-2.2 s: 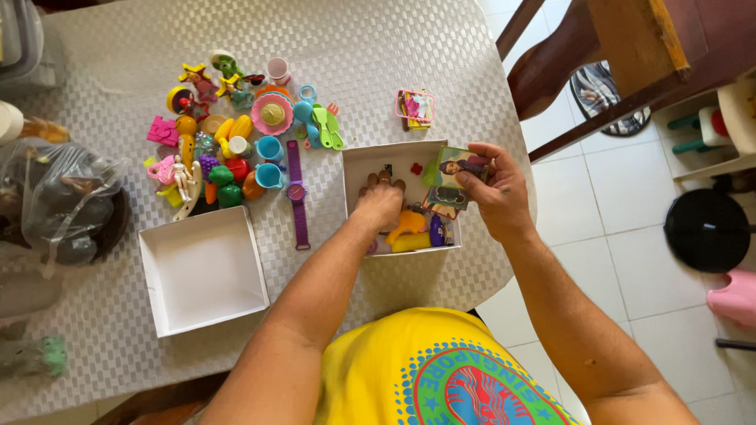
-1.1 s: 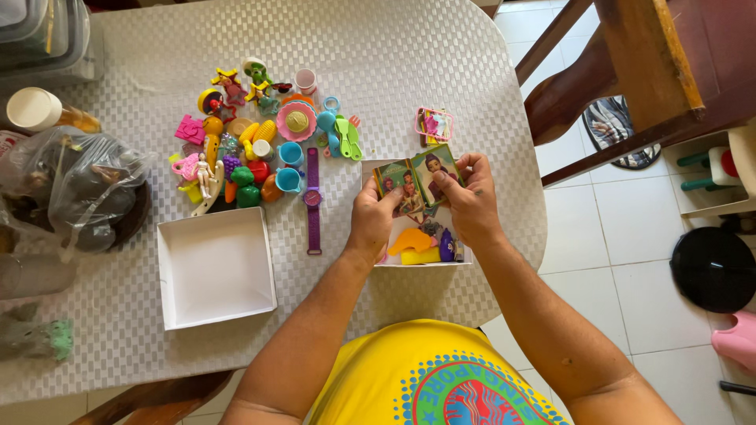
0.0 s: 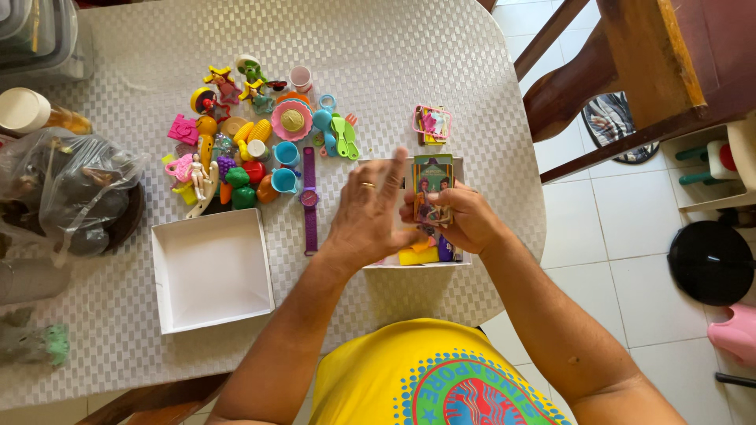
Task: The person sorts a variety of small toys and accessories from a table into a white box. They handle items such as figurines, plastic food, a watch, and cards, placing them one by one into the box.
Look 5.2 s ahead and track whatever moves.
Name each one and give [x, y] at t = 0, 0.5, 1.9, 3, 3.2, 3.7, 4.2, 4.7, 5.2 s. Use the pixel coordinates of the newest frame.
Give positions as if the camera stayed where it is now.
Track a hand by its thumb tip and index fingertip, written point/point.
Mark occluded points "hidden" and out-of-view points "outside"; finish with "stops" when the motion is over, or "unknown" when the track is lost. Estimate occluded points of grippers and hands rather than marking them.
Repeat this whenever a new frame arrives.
stack of picture cards: [432, 189] [431, 207] [422, 188] [408, 196] [408, 198] [405, 197] [400, 194] [404, 207] [409, 222]
left hand: [425, 237]/[399, 145] [429, 239]/[441, 164] [370, 180]/[374, 169] [387, 191]/[392, 185] [388, 192]/[391, 189] [386, 194]/[392, 188] [375, 195]/[380, 178] [406, 219]/[411, 172] [412, 235]/[404, 166]
right hand: [434, 194]/[415, 184] [450, 180]/[409, 178] [436, 188]/[427, 174] [419, 199]/[414, 182] [418, 200]/[413, 186] [419, 194]/[411, 185] [432, 186]/[414, 177] [400, 195]/[387, 193] [414, 189]/[387, 185]

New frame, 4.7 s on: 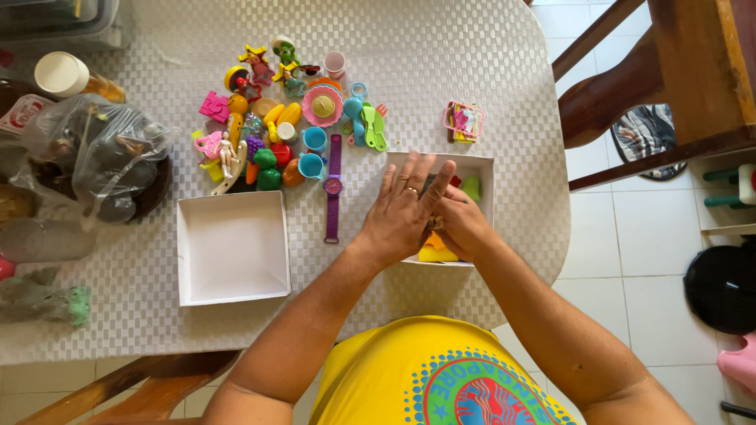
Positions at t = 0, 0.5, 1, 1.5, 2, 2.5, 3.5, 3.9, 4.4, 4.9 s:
stack of picture cards: [429, 204] [434, 219] [422, 197] [347, 172] [353, 167] stops
tiny black rectangular toy: hidden hidden hidden [423, 178] [423, 178] [429, 164] [440, 136] [455, 116] [463, 115] [463, 115]
left hand: [432, 216]/[447, 168] [438, 232]/[441, 161] [389, 195]/[380, 183] [338, 187]/[338, 182] [352, 178]/[353, 175] [436, 173]/[436, 176] [400, 187]/[396, 177] [352, 209]/[353, 206] [438, 184]/[442, 184] [460, 183]/[466, 184]
right hand: [428, 192]/[414, 188] [444, 186]/[417, 180] [427, 185]/[412, 183] [494, 155]/[468, 141] [545, 175]/[514, 159] [538, 190]/[510, 179] [452, 138]/[451, 135] [460, 119]/[466, 115] [503, 126]/[503, 129] [492, 185]/[489, 170]

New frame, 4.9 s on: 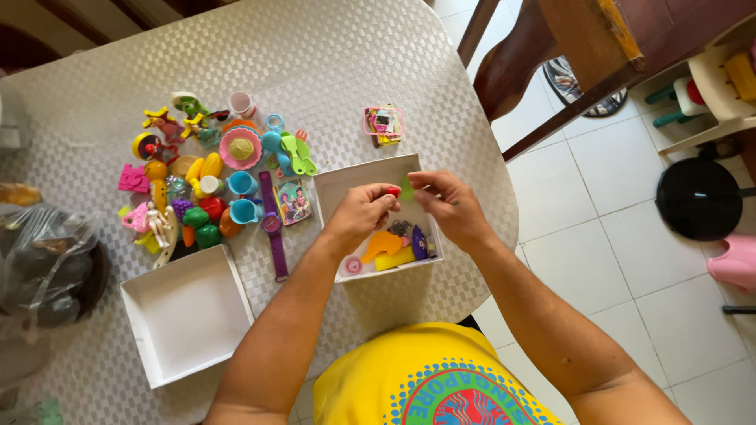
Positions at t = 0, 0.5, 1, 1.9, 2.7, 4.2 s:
small red toy piece: [393, 191] [381, 220] [384, 221] [374, 228] [372, 231] [393, 135]
left hand: [391, 197]/[399, 195] [369, 225]/[383, 230] [369, 231]/[380, 230] [363, 239]/[366, 228] [365, 242]/[362, 235] [310, 234]/[302, 225]
right hand: [418, 195]/[411, 180] [386, 224]/[378, 222] [391, 219]/[383, 219] [384, 233]/[369, 222] [382, 235]/[376, 227] [396, 134]/[394, 133]

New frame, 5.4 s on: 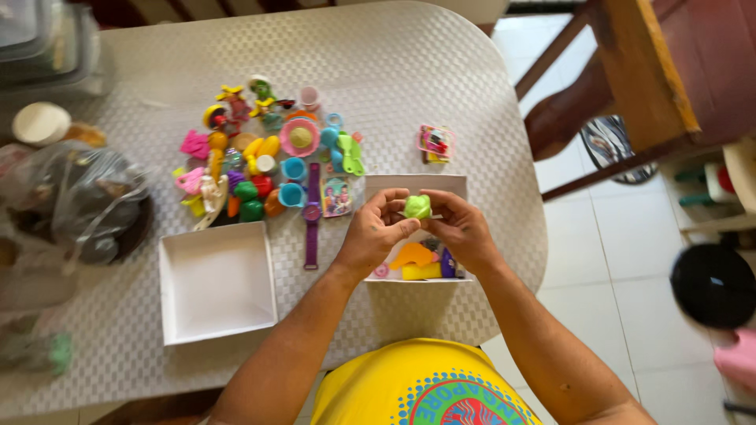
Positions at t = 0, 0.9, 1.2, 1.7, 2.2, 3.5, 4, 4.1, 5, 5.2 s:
light green toy vegetable: [417, 208] [261, 170] [226, 152] stops
orange toy chicken: [413, 254] [413, 254] [413, 254] [413, 254] [425, 228] [232, 161] [245, 157] stops
yellow rectangular toy: [422, 272] [422, 272] [422, 272] [422, 272] [422, 272] [422, 272] [422, 272] [422, 272] [415, 210] [395, 207]
left hand: [414, 223]/[409, 197] [264, 176]/[258, 170] [229, 155]/[217, 145] [403, 235]/[415, 228] [426, 233]/[427, 221] [231, 175]/[221, 175] [300, 172]/[295, 165] [381, 219]/[386, 212] [411, 225]/[415, 216] [381, 221]/[385, 209]
right hand: [422, 221]/[419, 194] [418, 226]/[414, 210] [462, 206]/[460, 192] [469, 215]/[469, 202] [466, 221]/[462, 209] [460, 215]/[453, 210] [476, 214]/[470, 209] [479, 214]/[473, 208] [429, 209]/[423, 200] [421, 211]/[416, 205]

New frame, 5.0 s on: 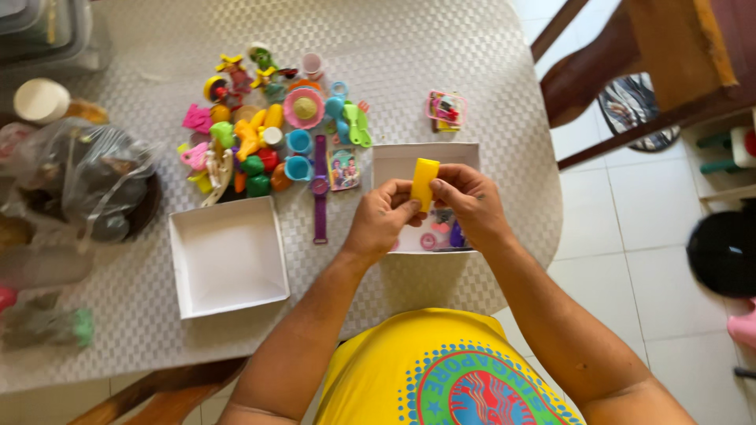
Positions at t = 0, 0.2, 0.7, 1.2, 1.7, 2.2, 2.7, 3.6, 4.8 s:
yellow rectangular toy: [423, 184] [401, 182] [224, 145] stops
silver metal chain: [442, 216] [442, 216] [442, 216] [442, 216] [446, 203] [437, 198] [440, 187] [428, 192] [438, 102]
left hand: [419, 200]/[423, 190] [388, 197]/[392, 185] [219, 149]/[212, 146] [394, 165]/[400, 159] [445, 201]/[448, 195] [429, 194]/[439, 201] [399, 181]/[409, 188] [398, 182]/[408, 183] [432, 228]/[435, 225]
right hand: [438, 182]/[431, 174] [430, 185]/[424, 179] [465, 180]/[459, 175] [484, 178]/[478, 172] [497, 189]/[490, 184] [447, 197]/[442, 189] [461, 184]/[453, 187] [446, 188]/[440, 192] [498, 170]/[495, 162]

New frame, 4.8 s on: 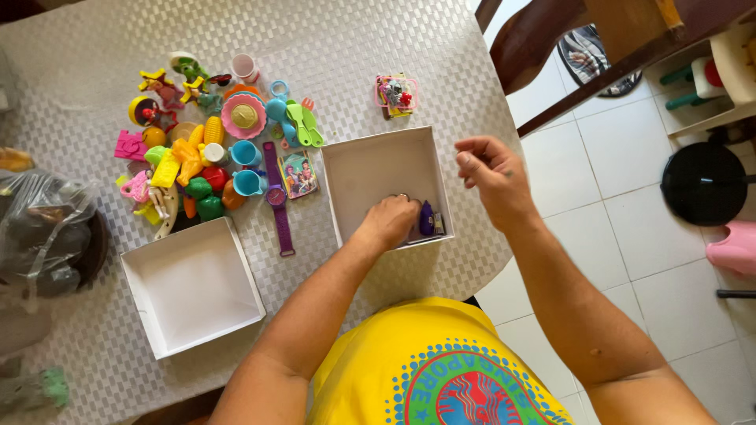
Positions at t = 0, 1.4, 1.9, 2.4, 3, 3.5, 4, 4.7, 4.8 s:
small salmon pink toy: hidden [387, 194] [198, 114] hidden hidden hidden hidden hidden hidden
dark purple toy: [426, 218] [426, 218] [426, 218] [426, 218] [404, 201] [384, 204] [381, 211] [193, 160] [192, 160]
left hand: [408, 221]/[410, 218] [369, 199]/[372, 194] [186, 104]/[182, 105] [270, 124]/[268, 123] [409, 213]/[410, 194] [362, 215]/[364, 195] [358, 223]/[360, 206] [190, 171]/[180, 177] [196, 170]/[185, 178]
right hand: [462, 157]/[458, 148] [399, 207]/[391, 189] [428, 185]/[419, 175] [445, 167]/[439, 160] [440, 189]/[433, 180] [394, 223]/[388, 201] [391, 227]/[384, 206] [402, 212]/[396, 194] [409, 206]/[403, 191]

